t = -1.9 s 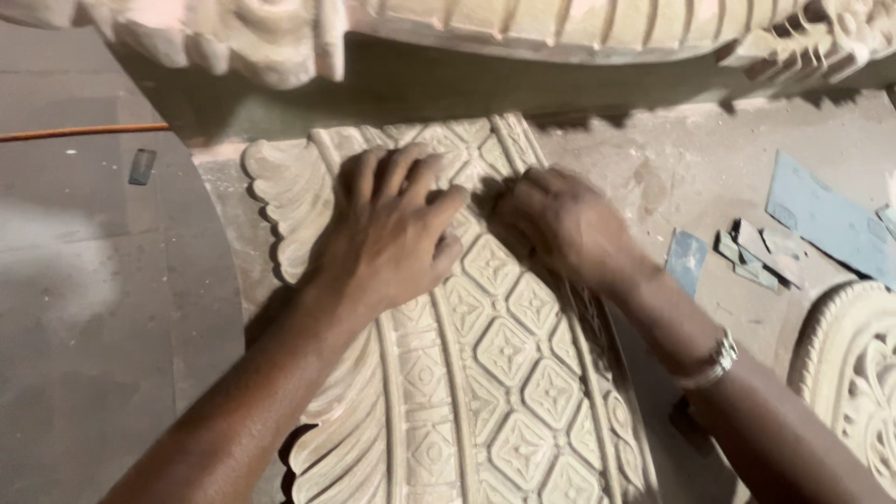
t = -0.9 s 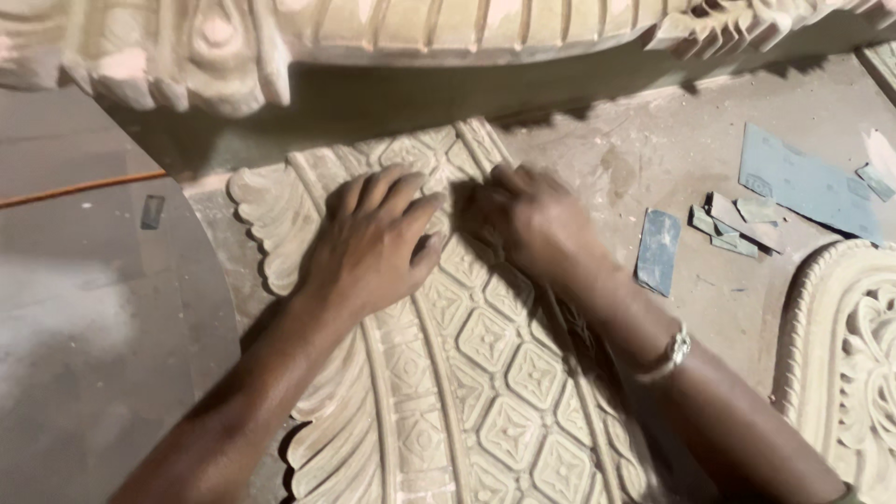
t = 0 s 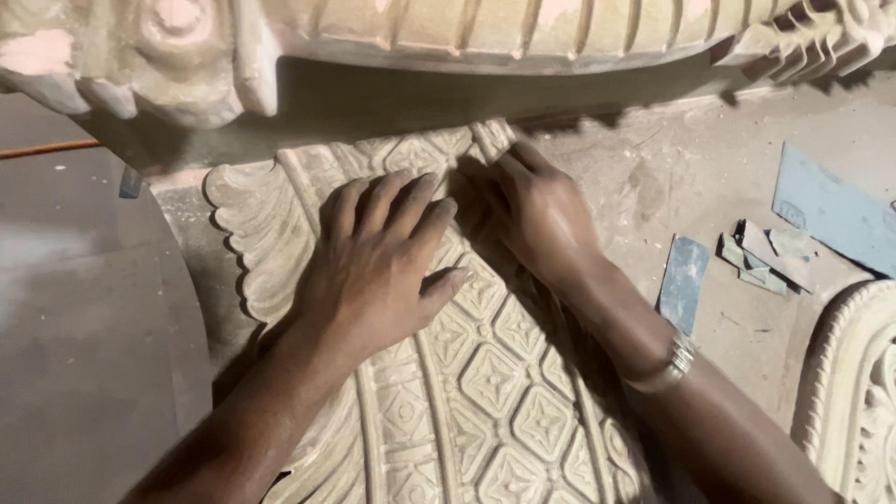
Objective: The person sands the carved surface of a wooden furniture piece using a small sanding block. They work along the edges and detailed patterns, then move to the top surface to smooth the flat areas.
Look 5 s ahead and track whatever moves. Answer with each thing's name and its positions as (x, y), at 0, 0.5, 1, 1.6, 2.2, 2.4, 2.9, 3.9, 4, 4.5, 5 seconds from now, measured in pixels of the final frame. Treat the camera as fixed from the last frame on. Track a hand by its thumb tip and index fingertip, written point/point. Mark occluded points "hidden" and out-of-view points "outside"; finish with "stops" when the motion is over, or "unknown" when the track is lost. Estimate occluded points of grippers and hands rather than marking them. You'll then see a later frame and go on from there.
small folded grey sandpaper piece: hidden (474, 164) hidden hidden (455, 201) (441, 197) (407, 189) hidden hidden hidden hidden
left hand: (458, 285)/(441, 200) (464, 269)/(442, 195) (461, 268)/(446, 197) (443, 254)/(431, 205) (398, 237)/(408, 198) (392, 227)/(389, 217) (378, 221)/(379, 198) (366, 206)/(348, 159) (367, 213)/(348, 155) (367, 206)/(351, 152) (391, 231)/(386, 189)
right hand: (483, 192)/(480, 170) (470, 181)/(460, 160) (475, 182)/(475, 162) (535, 188)/(535, 189) (490, 219)/(471, 195) (457, 204)/(441, 181) (419, 223)/(417, 219) (422, 191)/(419, 176) (408, 177)/(411, 168) (398, 185)/(398, 176) (437, 161)/(426, 153)

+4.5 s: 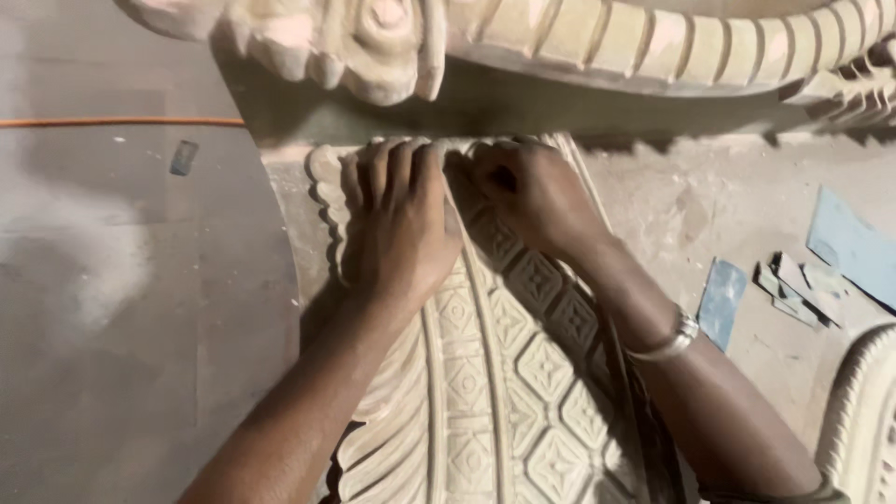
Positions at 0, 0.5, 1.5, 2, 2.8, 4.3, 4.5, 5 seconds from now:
left hand: (441, 195)/(436, 143) (459, 221)/(458, 182) (503, 241)/(483, 177) (499, 240)/(481, 188) (482, 230)/(470, 166) (423, 188)/(412, 130) (422, 186)/(407, 125) (430, 188)/(418, 131)
right hand: (468, 180)/(467, 172) (508, 162)/(498, 154) (531, 160)/(528, 151) (502, 154)/(501, 128) (535, 153)/(529, 144) (453, 169)/(446, 145) (476, 183)/(473, 176) (453, 164)/(453, 146)

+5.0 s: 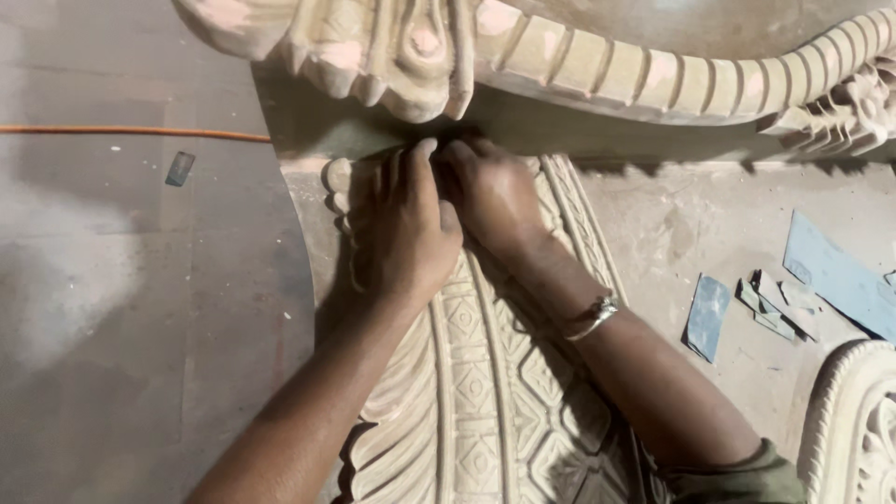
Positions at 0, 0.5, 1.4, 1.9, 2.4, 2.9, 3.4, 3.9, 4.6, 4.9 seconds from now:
small folded grey sandpaper piece: hidden hidden (549, 293) hidden hidden hidden outside hidden hidden hidden
left hand: (438, 197)/(431, 143) (436, 197)/(428, 140) (484, 321)/(485, 234) outside outside outside outside/(562, 455) (619, 449)/(611, 352) (798, 445)/(661, 411) outside/(885, 459)
right hand: (460, 175)/(459, 158) (453, 168)/(457, 155) (551, 333)/(548, 318) outside outside outside outside unknown

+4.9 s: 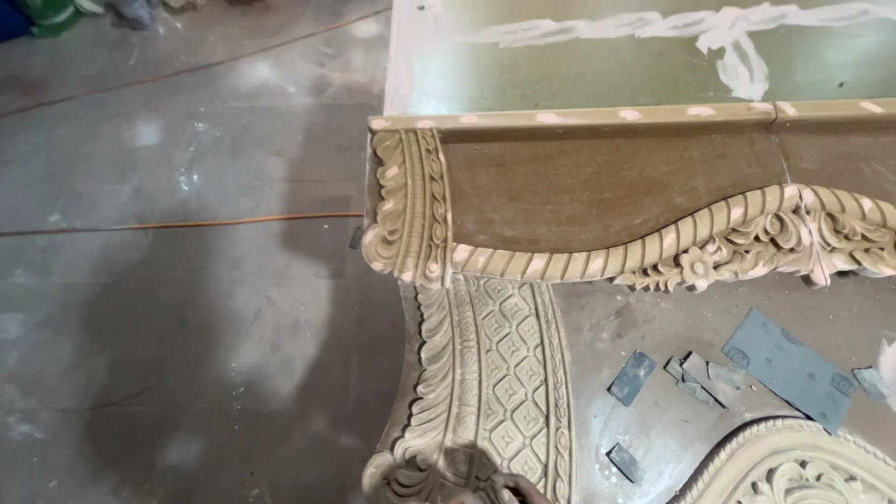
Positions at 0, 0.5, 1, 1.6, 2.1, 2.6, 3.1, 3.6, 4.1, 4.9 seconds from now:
small folded grey sandpaper piece: hidden hidden (535, 294) (456, 286) (496, 292) (457, 305) (529, 299) (555, 303) (470, 294) (507, 278)
left hand: (478, 421)/(493, 421) (459, 361)/(464, 334) (454, 272)/(471, 267) (459, 255)/(478, 248) (456, 257)/(473, 251) (450, 261)/(465, 251) (456, 258)/(471, 247) (463, 259)/(480, 249) (466, 250)/(484, 243) (464, 250)/(479, 246)
right hand: (486, 445)/(479, 426) (506, 383)/(505, 356) (502, 328)/(511, 295) (447, 311)/(465, 280) (476, 314)/(476, 293) (483, 347)/(458, 309) (505, 334)/(507, 301) (510, 326)/(525, 296) (474, 333)/(476, 297) (478, 317)/(466, 279)

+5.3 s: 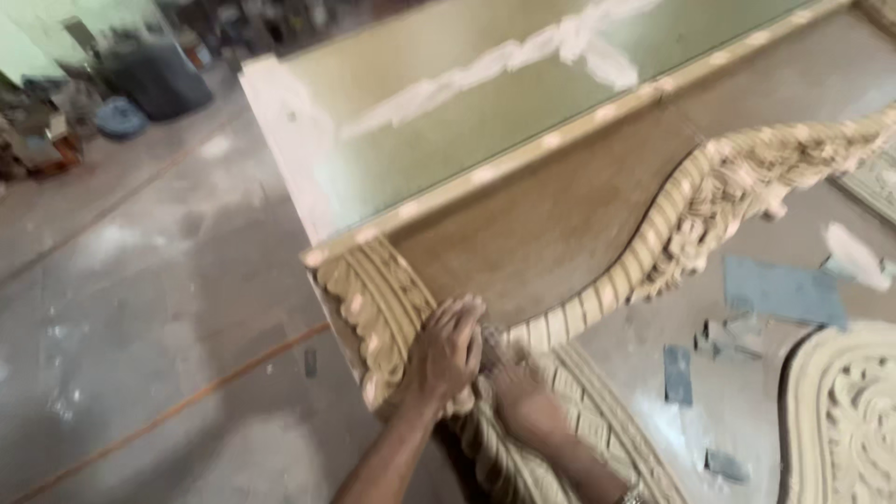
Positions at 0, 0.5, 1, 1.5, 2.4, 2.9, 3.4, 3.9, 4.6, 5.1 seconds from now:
small folded grey sandpaper piece: (493, 340) (505, 336) (609, 298) (599, 301) hidden hidden hidden hidden hidden hidden
left hand: (477, 329)/(478, 308) (476, 320)/(473, 300) (520, 373)/(504, 320) (535, 386)/(527, 327) (696, 279)/(641, 229) (679, 267)/(634, 225) (681, 231)/(654, 182) (680, 228)/(656, 181) (674, 237)/(639, 193) (672, 242)/(655, 205)
right hand: (510, 392)/(493, 350) (548, 377)/(519, 341) (593, 355)/(587, 310) (591, 339)/(594, 291) (703, 223)/(695, 210) (711, 174)/(695, 170) (719, 170)/(693, 174) (709, 173)/(689, 180) (705, 179)/(686, 186) (708, 180)/(692, 191)

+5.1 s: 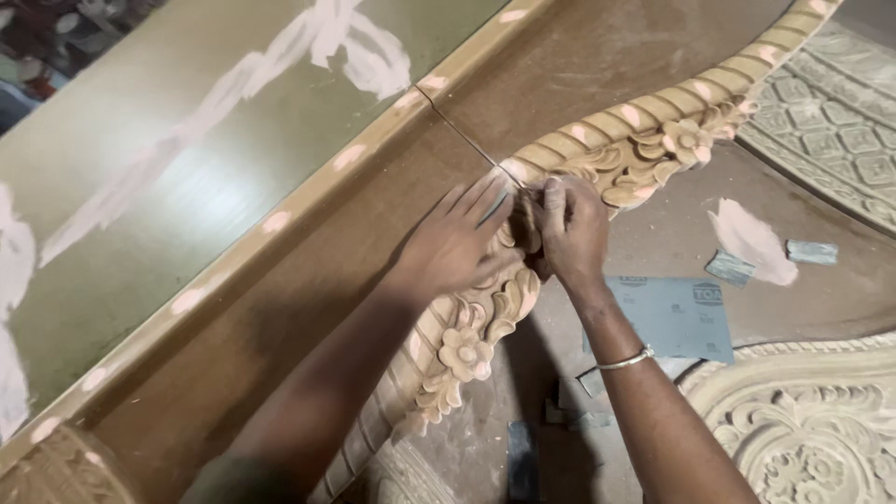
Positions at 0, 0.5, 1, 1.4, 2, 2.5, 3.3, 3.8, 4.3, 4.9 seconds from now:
left hand: (510, 265)/(499, 203) (501, 287)/(489, 228) (448, 405)/(429, 320) (426, 450)/(405, 358) (459, 421)/(424, 321) (467, 401)/(440, 303) (391, 496)/(367, 403) (398, 453)/(380, 383) (305, 445)/(305, 406) (84, 379)/(101, 376)
right hand: (555, 174)/(544, 184) (562, 177)/(551, 192) (555, 179)/(546, 196) (542, 180)/(546, 189) (468, 269)/(459, 229) (471, 267)/(460, 235) (472, 259)/(460, 231) (477, 265)/(466, 237) (378, 312)/(389, 261) (105, 408)/(108, 365)

